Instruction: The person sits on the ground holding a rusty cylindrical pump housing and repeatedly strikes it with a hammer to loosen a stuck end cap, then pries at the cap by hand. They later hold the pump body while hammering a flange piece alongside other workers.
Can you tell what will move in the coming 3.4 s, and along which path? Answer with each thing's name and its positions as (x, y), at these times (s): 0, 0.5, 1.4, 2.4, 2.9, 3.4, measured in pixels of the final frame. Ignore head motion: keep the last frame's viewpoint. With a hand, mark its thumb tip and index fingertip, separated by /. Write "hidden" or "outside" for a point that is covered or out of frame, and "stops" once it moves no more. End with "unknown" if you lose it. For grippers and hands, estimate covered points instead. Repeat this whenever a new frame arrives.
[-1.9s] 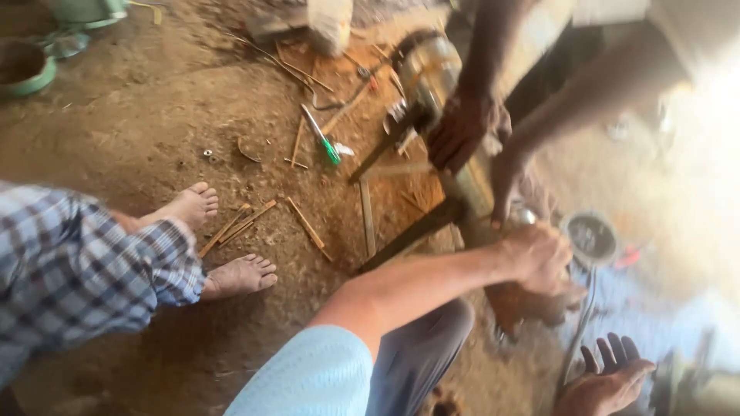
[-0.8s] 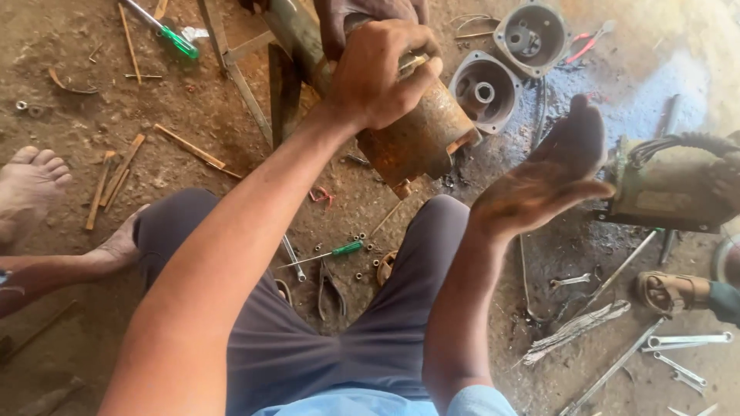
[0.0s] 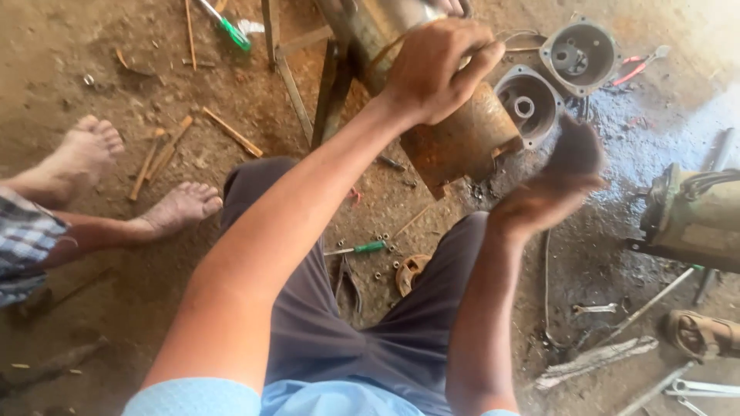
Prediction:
rusty cylindrical pump housing: (422, 87) (431, 67) (441, 58) (453, 33) (451, 42) (451, 59)
left hand: (494, 53)/(470, 72) (504, 34)/(504, 49) (514, 30)/(498, 33) (526, 28)/(501, 22) (528, 24)/(489, 21) (491, 27)/(480, 21)
right hand: (574, 177)/(580, 118) (517, 168)/(541, 126) (526, 152)/(524, 130) (644, 89)/(592, 70) outside (459, 342)/(468, 336)

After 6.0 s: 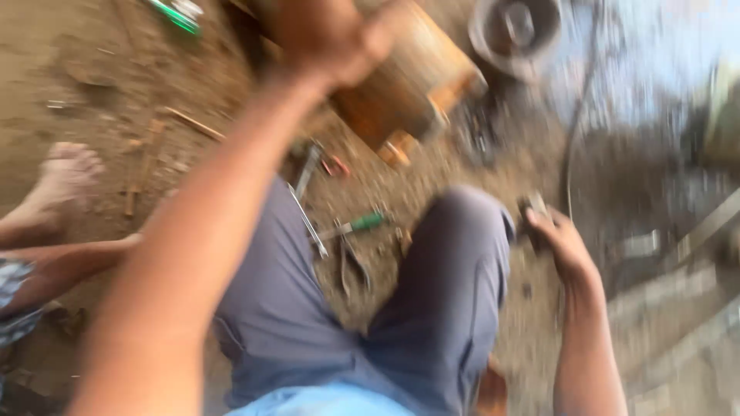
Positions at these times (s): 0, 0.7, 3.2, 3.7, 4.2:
rusty cylindrical pump housing: hidden (338, 16) (384, 69) (399, 71) (400, 80)
short sledgehammer with dark handle: (534, 222) hidden (447, 266) (532, 253) (552, 271)
right hand: (528, 216)/(522, 216) outside (442, 229)/(429, 246) (549, 213)/(521, 228) (579, 245)/(539, 251)

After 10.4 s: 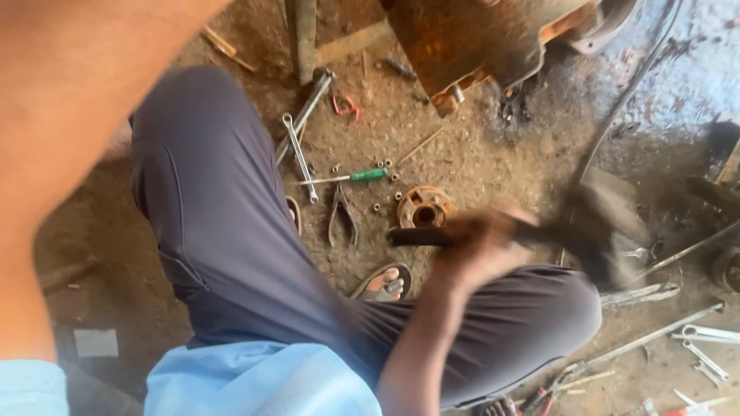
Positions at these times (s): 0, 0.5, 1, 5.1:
short sledgehammer with dark handle: (538, 235) (436, 187) (608, 189) (442, 190)
right hand: (507, 204)/(493, 216) (408, 171)/(410, 189) (578, 153)/(560, 150) (420, 163)/(418, 180)

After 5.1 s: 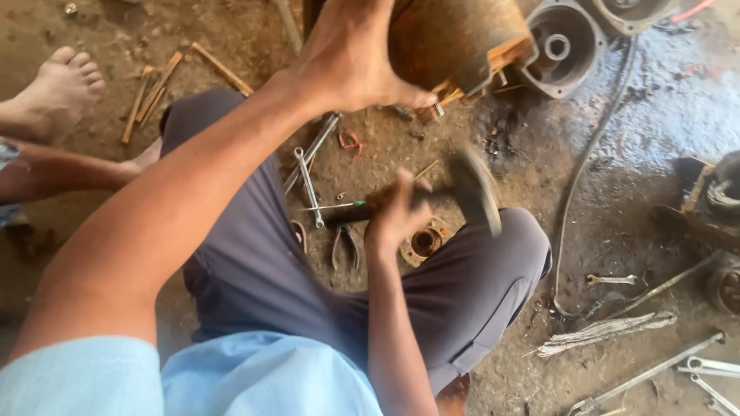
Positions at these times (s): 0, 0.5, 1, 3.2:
short sledgehammer with dark handle: (425, 199) (410, 183) (474, 227) hidden
right hand: (406, 175)/(405, 190) (401, 174)/(395, 189) (456, 193)/(441, 207) (389, 187)/(388, 179)

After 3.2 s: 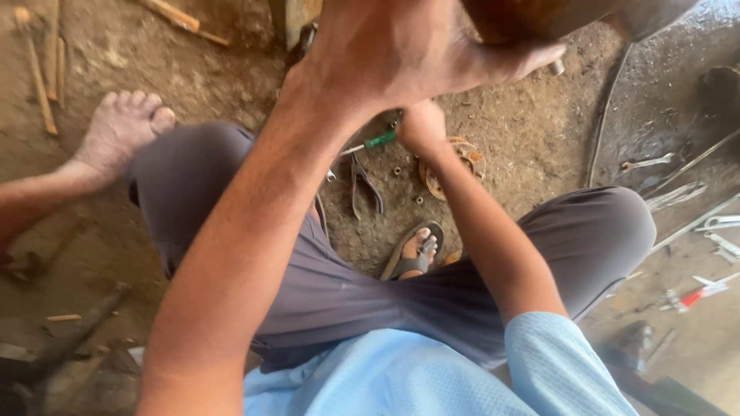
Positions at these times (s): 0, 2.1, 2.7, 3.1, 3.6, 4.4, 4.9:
rusty cylindrical pump housing: hidden (520, 12) outside outside outside outside outside
small metal nut: hidden hidden (518, 44) outside outside (546, 5) outside
right hand: (402, 109)/(399, 98) (340, 141)/(331, 125) (522, 50)/(526, 34) outside outside (543, 8)/outside outside

